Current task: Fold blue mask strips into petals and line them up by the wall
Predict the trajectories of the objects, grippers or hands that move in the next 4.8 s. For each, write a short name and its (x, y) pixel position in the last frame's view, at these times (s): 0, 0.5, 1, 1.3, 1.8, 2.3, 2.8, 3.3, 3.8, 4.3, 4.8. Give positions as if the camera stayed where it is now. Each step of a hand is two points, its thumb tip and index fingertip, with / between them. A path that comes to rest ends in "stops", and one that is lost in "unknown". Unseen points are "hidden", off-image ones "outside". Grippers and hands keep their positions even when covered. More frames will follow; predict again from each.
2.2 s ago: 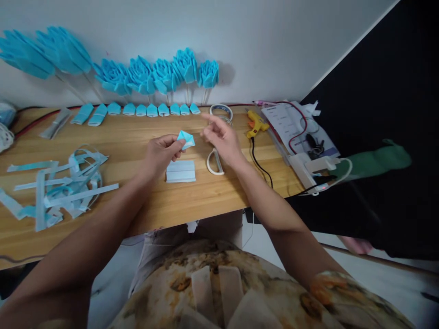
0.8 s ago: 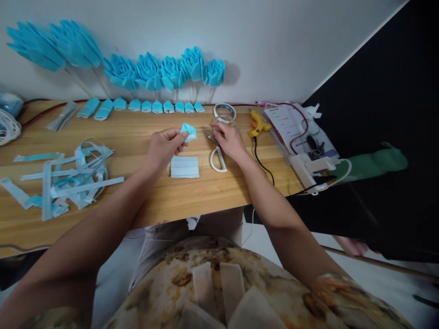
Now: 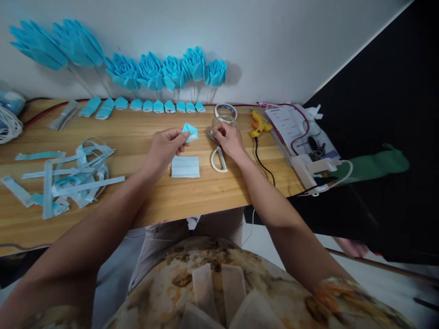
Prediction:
folded blue mask petal: (190, 133) (191, 133) (192, 134) (190, 132) (190, 132) (189, 135) (189, 135) (188, 134) (186, 128) (196, 142) (222, 167)
left hand: (188, 134)/(188, 142) (188, 134)/(189, 142) (189, 134)/(189, 143) (189, 134)/(188, 143) (187, 134)/(188, 141) (188, 137)/(189, 142) (186, 137)/(187, 142) (188, 136)/(187, 141) (185, 130)/(184, 136) (194, 145)/(192, 150) (219, 167)/(217, 173)
right hand: (213, 130)/(212, 133) (213, 129)/(212, 132) (217, 127)/(211, 128) (216, 126)/(211, 128) (199, 134)/(194, 126) (224, 119)/(221, 113) (226, 139)/(219, 138) (222, 139)/(221, 144) (225, 136)/(221, 138) (225, 131)/(221, 135) (227, 135)/(222, 138)

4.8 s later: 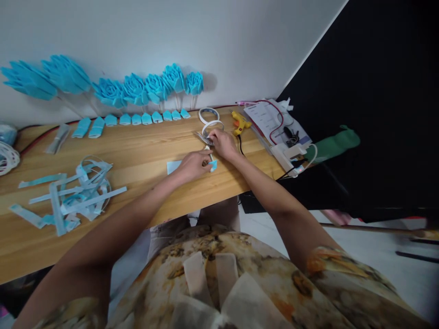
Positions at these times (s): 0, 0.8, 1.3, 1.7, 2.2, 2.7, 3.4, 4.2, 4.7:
folded blue mask petal: (213, 165) (194, 152) (184, 153) (183, 154) stops
left hand: (210, 166)/(209, 171) (197, 153)/(194, 159) (186, 153)/(185, 160) (184, 154)/(184, 162) (185, 157)/(183, 165) (185, 156)/(182, 164) (185, 157)/(183, 163) (182, 155)/(181, 162) (188, 159)/(181, 165)
right hand: (213, 136)/(209, 139) (206, 138)/(204, 141) (194, 148)/(194, 152) (190, 153)/(194, 156) (192, 154)/(193, 156) (191, 152)/(193, 155) (190, 156)/(187, 158) (190, 150)/(184, 149) (184, 155)/(178, 146)

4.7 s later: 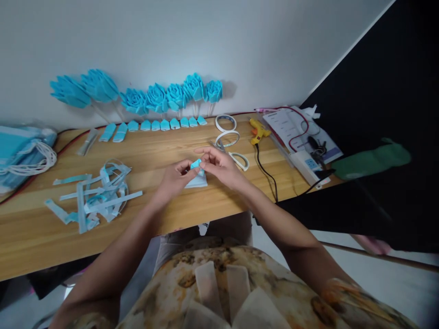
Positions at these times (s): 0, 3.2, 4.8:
folded blue mask petal: (197, 165) (200, 157) (184, 161)
left hand: (203, 168)/(195, 173) (193, 248)/(204, 240) (187, 167)/(180, 174)
right hand: (200, 164)/(194, 155) (205, 152)/(198, 134) unknown

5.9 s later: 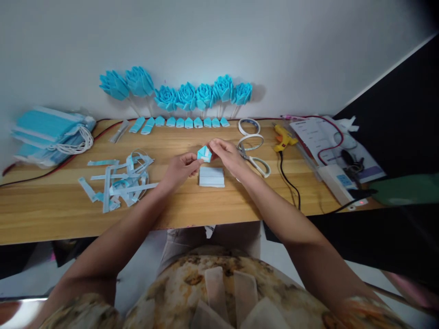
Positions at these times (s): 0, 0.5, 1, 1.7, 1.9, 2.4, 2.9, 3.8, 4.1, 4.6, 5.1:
folded blue mask petal: (204, 154) (203, 153) (200, 152) (198, 164) (197, 164) (195, 161) (210, 179) (235, 210) (237, 221) (233, 208) (238, 155)
white-handled scissors: (251, 160) (251, 160) (251, 160) (251, 160) (251, 160) (251, 160) (251, 160) (252, 170) (256, 180) (256, 186) (257, 185)
thin white tape roll: (250, 143) (250, 143) (250, 143) (250, 143) (250, 143) (252, 142) (255, 141) (269, 149) (269, 149) (269, 149) (248, 151)
left hand: (209, 161)/(196, 168) (206, 161)/(195, 167) (203, 155)/(196, 162) (201, 158)/(196, 160) (201, 158)/(196, 160) (198, 156)/(194, 160) (242, 198)/(241, 200) (239, 208)/(239, 212) (244, 221)/(241, 224) (243, 208)/(238, 212) (238, 155)/(236, 158)
right hand: (207, 143)/(207, 152) (211, 142)/(208, 155) (202, 156)/(208, 161) (195, 164)/(205, 168) (195, 164)/(205, 168) (228, 146)/(223, 143) (256, 139)/(249, 139) (247, 178)/(254, 165) (250, 191)/(254, 175) (255, 198)/(255, 180) (259, 199)/(258, 179)

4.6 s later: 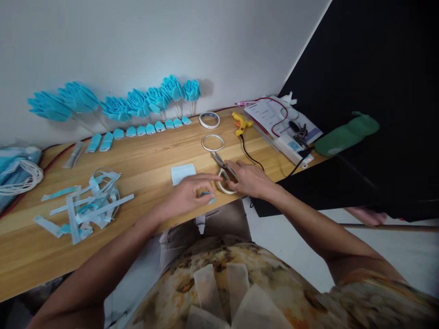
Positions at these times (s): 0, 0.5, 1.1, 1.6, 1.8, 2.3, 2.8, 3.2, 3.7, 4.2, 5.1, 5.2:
folded blue mask petal: (206, 196) (205, 147) (190, 141) (175, 143) (173, 140) (178, 149) (179, 152) (178, 150) (179, 150) (180, 152) stops
white-handled scissors: (225, 170) (226, 170) (229, 151) stops
thin white tape roll: (213, 143) (212, 142) (196, 135) stops
left hand: (214, 192)/(211, 197) (205, 148)/(204, 151) (194, 131)/(189, 135) (173, 133)/(172, 141) (172, 144)/(169, 151) (176, 152)/(173, 158) (181, 156)/(174, 160) stops
right hand: (228, 181)/(225, 166) (231, 182)/(227, 164) (222, 151)/(221, 149) (180, 145)/(186, 148) (178, 144)/(184, 147) (178, 147)/(183, 151) (178, 145)/(184, 154) (179, 142)/(182, 151) (180, 146)/(183, 151) (179, 148)/(182, 150) (182, 146)/(184, 151) (183, 144)/(184, 151)

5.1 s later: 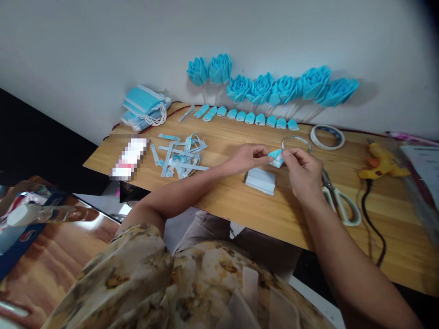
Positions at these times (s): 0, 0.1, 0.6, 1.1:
left hand: (281, 161)/(265, 161) (279, 161)/(265, 161) (273, 155)/(265, 158) (276, 156)/(264, 159)
right hand: (282, 151)/(277, 158) (284, 150)/(278, 157) (288, 147)/(275, 149) (277, 155)/(275, 142)

